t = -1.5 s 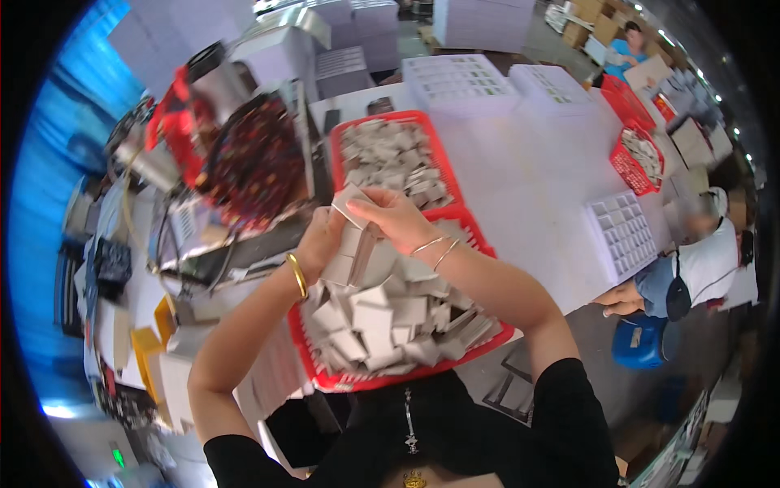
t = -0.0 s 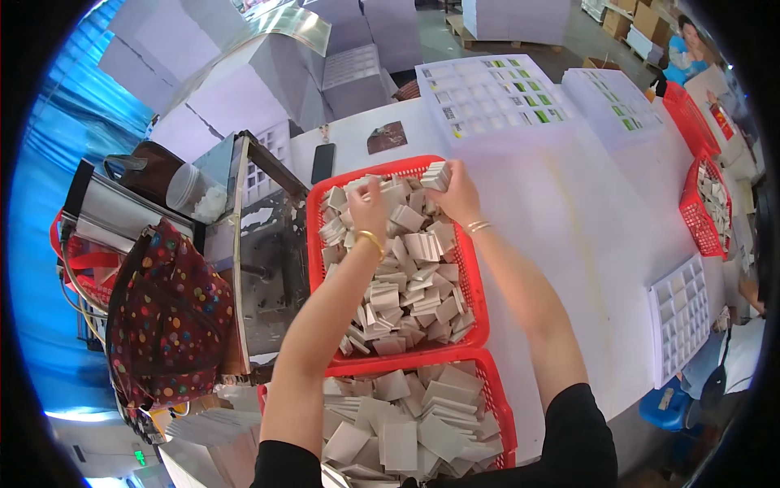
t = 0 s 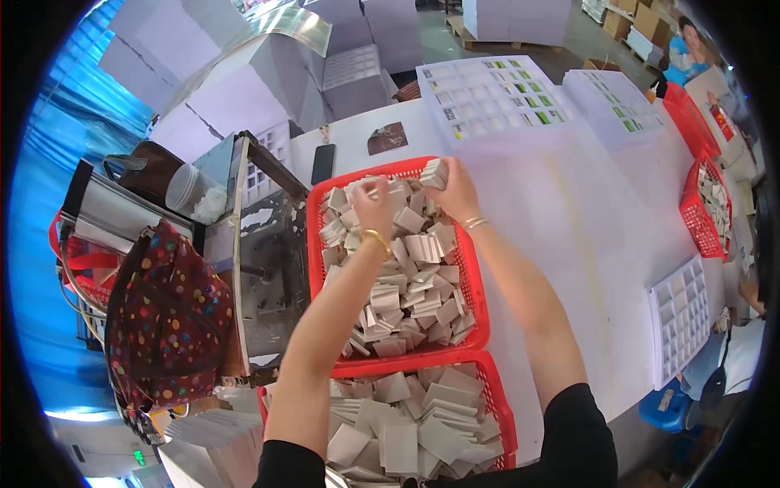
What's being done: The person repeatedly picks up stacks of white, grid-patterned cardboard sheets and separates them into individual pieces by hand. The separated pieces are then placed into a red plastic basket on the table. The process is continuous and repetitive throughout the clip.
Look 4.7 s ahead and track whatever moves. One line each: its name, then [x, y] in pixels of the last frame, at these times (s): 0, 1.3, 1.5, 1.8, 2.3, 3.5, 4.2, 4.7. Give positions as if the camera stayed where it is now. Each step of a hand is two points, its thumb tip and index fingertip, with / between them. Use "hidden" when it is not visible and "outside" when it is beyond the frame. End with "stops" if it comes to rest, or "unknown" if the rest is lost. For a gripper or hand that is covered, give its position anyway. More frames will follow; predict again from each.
stack of scored cardboard sheets: [189, 464] [189, 464] [189, 464] [217, 455] [225, 451] [207, 481] outside outside
left hand: [383, 177]/[371, 182] outside outside [192, 473]/[203, 465] [211, 477]/[213, 475] outside/[200, 482] outside outside
right hand: [426, 188]/[445, 159] [200, 479]/[178, 477] [184, 481]/[164, 477] [172, 433]/[170, 406] [175, 434]/[178, 414] [179, 459]/[164, 440] [197, 486]/[181, 474] outside

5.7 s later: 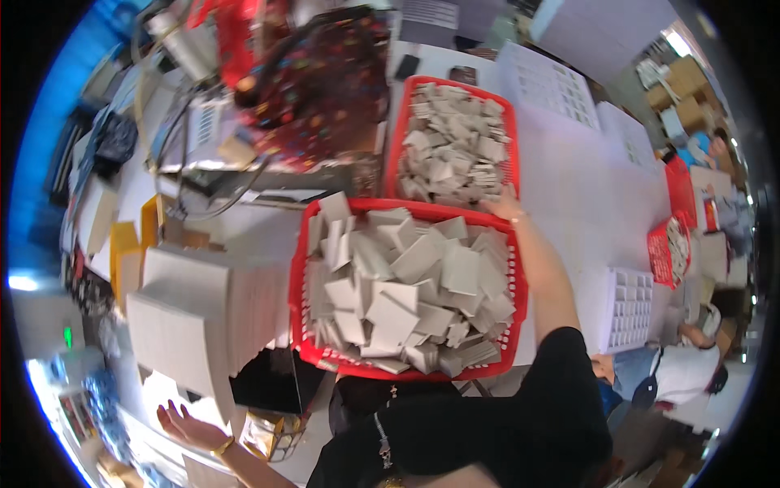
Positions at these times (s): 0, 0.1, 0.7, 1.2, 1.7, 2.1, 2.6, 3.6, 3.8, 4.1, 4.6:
stack of scored cardboard sheets: [171, 344] [171, 344] [172, 336] [174, 337] [174, 339] [179, 328] [176, 331] [169, 345] [170, 344] [165, 336] [165, 336]
left hand: [165, 410]/[158, 405] [169, 411]/[161, 409] [188, 358]/[210, 345] [181, 359]/[200, 341] [177, 357]/[203, 344] [179, 356]/[201, 339] [173, 361]/[193, 348] [172, 358]/[200, 354] [176, 359]/[203, 352] [181, 361]/[203, 349] [182, 364]/[203, 357]
right hand: [481, 203]/[504, 184] [488, 201]/[505, 181] [200, 304]/[203, 277] [203, 314]/[211, 291] [209, 324]/[214, 300] [203, 278]/[211, 267] [237, 298]/[226, 296] [180, 337]/[155, 319] [179, 350]/[161, 333] stops

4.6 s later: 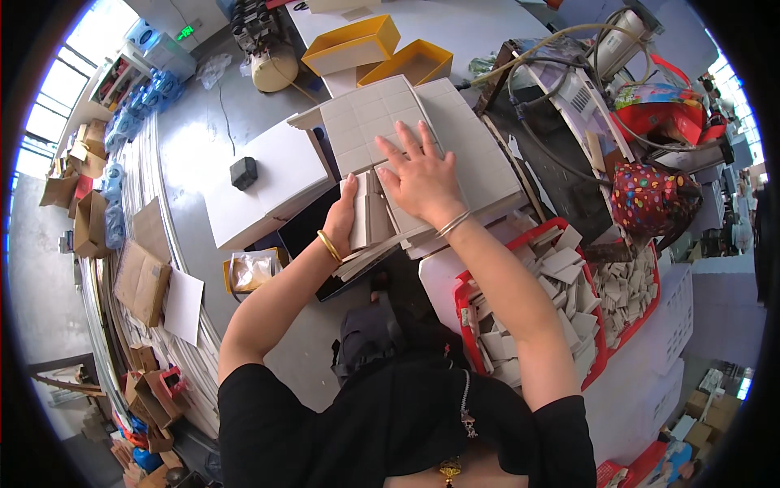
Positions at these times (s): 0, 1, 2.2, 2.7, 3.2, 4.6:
bundle of cardboard strips: [368, 211] [360, 200] [596, 270] [608, 265] [623, 283] hidden
left hand: [352, 175]/[376, 196] [305, 197]/[338, 169] [597, 269]/[583, 246] [614, 253]/[600, 249] [628, 276]/[619, 278] [598, 309]/[617, 286]
right hand: [387, 170]/[385, 139] [397, 261]/[402, 176] [592, 310]/[607, 311] [611, 277]/[618, 274] [621, 291]/[619, 285] [598, 316]/[602, 309]

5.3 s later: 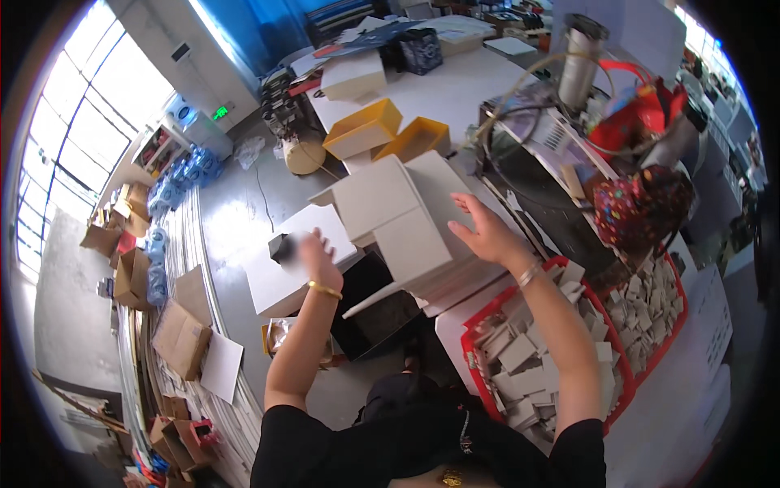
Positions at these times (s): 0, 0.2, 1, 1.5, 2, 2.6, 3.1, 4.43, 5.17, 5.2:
bundle of cardboard strips: hidden hidden hidden [359, 217] [362, 236] [349, 227] [570, 264] [647, 271] [648, 260] [646, 261]
left hand: [313, 228]/[312, 232] [344, 203]/[367, 212] [359, 194]/[374, 216] [353, 195]/[367, 217] [357, 215]/[367, 234] [359, 233]/[343, 220] [572, 288]/[572, 237] [653, 257]/[646, 266] [653, 260]/[644, 255] [652, 263]/[642, 252]
right hand: [454, 225]/[456, 196] [421, 188]/[430, 162] [378, 206]/[375, 183] unknown

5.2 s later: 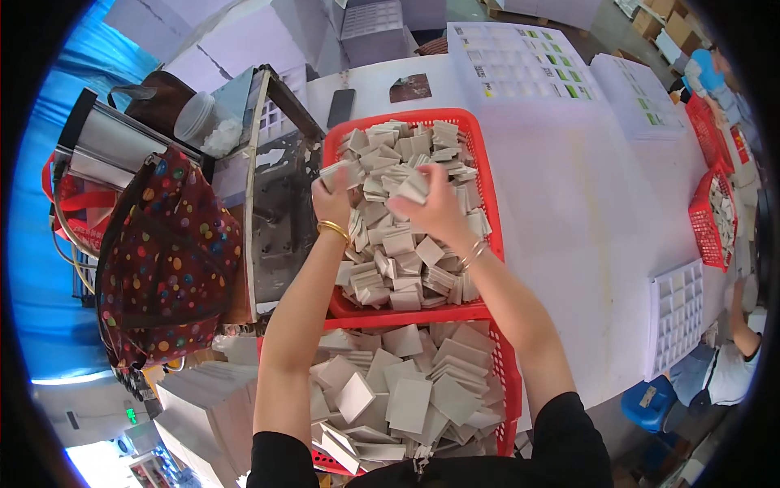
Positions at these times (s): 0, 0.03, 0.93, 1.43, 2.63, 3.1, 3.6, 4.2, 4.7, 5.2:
small stack of cardboard squares: hidden hidden hidden hidden [198, 462] [182, 453] [485, 232] hidden hidden hidden
left hand: [338, 171]/[336, 172] [344, 173]/[331, 173] [374, 359]/[351, 318] outside [193, 462]/[204, 462] [192, 466]/[187, 456] [211, 467]/[211, 459] [215, 475]/[212, 468] [211, 459]/[219, 451] [205, 458]/[218, 445]
right hand: [393, 208]/[417, 173] [402, 199]/[430, 168] [380, 219]/[380, 183] [210, 426]/[196, 424] [185, 440]/[169, 426] [190, 462]/[179, 445] [477, 239]/[506, 225] [452, 220]/[464, 195] [208, 439]/[206, 423] [214, 450]/[226, 442]

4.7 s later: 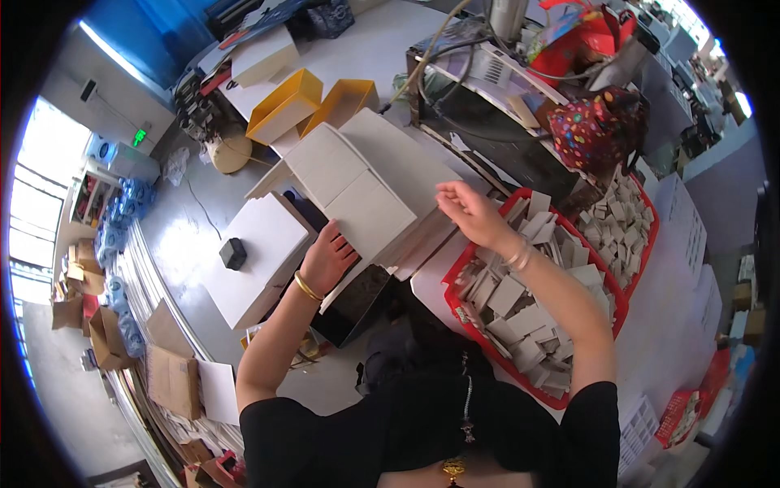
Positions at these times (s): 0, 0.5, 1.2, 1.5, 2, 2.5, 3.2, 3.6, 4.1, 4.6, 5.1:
bundle of cardboard strips: hidden hidden hidden hidden [345, 244] [344, 244] [271, 283] [310, 266] [526, 223] [606, 223] [609, 211]
left hand: [332, 222]/[349, 224] [342, 214]/[366, 218] [328, 209]/[351, 229] [325, 205]/[344, 228] [324, 213]/[345, 228] [319, 218]/[339, 227] [236, 293]/[250, 269] [266, 275]/[287, 242] [499, 202]/[525, 202] [611, 201]/[603, 212] [616, 195]/[605, 198]
right hand: [446, 202]/[445, 189] [395, 217]/[400, 223] [385, 227]/[396, 200] [341, 196]/[335, 169] [337, 199]/[326, 180] [339, 197]/[328, 178] [338, 195]/[327, 174] [342, 206]/[344, 161] [526, 282]/[547, 240] [653, 247]/[653, 249] [633, 222]/[643, 217]

